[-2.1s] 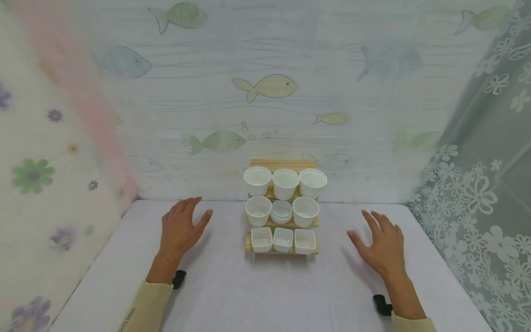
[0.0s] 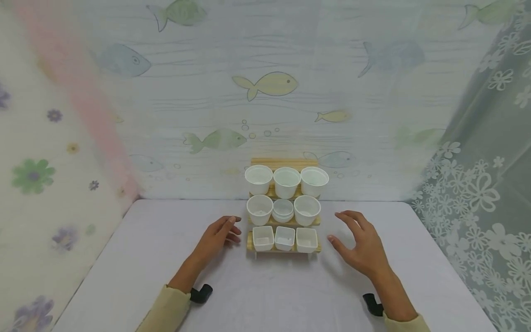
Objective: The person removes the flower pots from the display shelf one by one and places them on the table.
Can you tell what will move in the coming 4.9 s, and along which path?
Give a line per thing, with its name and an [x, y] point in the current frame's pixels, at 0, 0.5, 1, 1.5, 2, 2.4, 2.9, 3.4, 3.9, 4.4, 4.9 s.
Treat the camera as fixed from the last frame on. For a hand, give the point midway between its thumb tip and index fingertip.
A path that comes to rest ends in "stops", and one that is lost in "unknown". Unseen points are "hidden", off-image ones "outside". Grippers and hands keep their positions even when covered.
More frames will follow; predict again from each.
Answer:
white square flower pot: [306, 240] [306, 240] [306, 240] [306, 240] [306, 239] [306, 239] [306, 240] [309, 240] [309, 243] [303, 248] [301, 251]
left hand: [236, 218] [241, 224] [245, 230] [247, 235] stops
right hand: [330, 226] [324, 228] [316, 230] [314, 233] [309, 238] [307, 239] [307, 240] [310, 241] [308, 246] [304, 250] [302, 254]

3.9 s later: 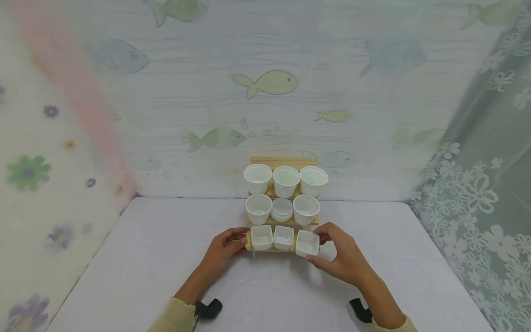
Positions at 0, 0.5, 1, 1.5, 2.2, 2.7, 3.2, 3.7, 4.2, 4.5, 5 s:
white square flower pot: [308, 243] [302, 248] [300, 252] [292, 258] [281, 266] [274, 269] [267, 268] [264, 267] [262, 265] stops
right hand: [307, 246] [303, 250] [301, 254] [293, 261] [281, 267] [274, 272] [269, 271] [265, 269] [263, 267] stops

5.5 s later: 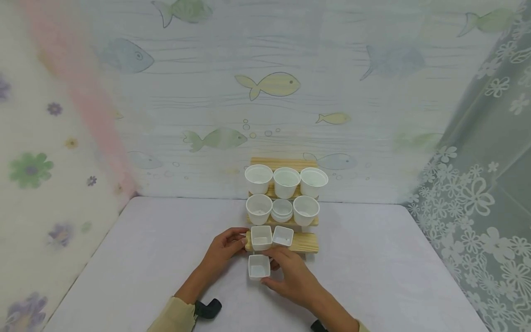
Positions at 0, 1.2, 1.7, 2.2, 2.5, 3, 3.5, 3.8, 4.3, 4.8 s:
right hand: [259, 267] [258, 270] [259, 270] [261, 269] [265, 266] [273, 258] [282, 250] [284, 245] [283, 240] [282, 239]

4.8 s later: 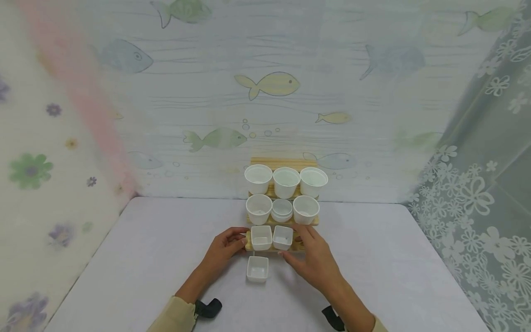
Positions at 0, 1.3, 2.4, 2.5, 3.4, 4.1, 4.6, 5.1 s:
small white square flower pot: [283, 238] [282, 238] [286, 243] [286, 245] [285, 258] [284, 262] [282, 265] [283, 269]
right hand: [282, 239] [282, 239] [285, 245] [285, 246] [285, 262] [284, 265] [282, 267] [283, 270]

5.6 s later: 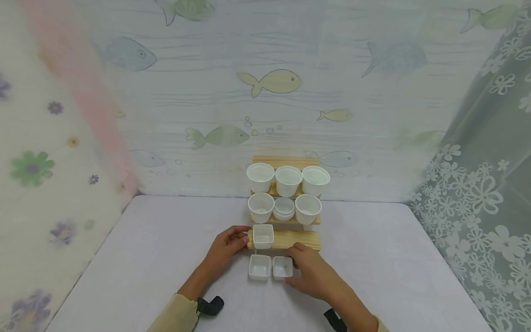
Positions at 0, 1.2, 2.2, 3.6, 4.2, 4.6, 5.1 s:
right hand: [283, 270] [283, 266] [277, 242] [263, 230] [260, 229] [261, 231] [265, 234]

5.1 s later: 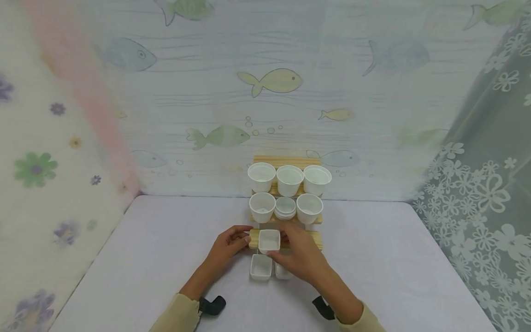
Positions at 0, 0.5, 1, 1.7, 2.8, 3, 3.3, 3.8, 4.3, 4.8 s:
white square flower pot: [270, 242] [273, 243] [281, 244] [289, 248] [298, 243] [300, 244] [303, 247] [308, 259] stops
left hand: [249, 234] [249, 233] [249, 233] [249, 233] [247, 221] [247, 221] [247, 221] [249, 229] stops
right hand: [268, 241] [273, 246] [280, 248] [288, 250] [295, 243] [298, 243] [300, 246] [307, 259] stops

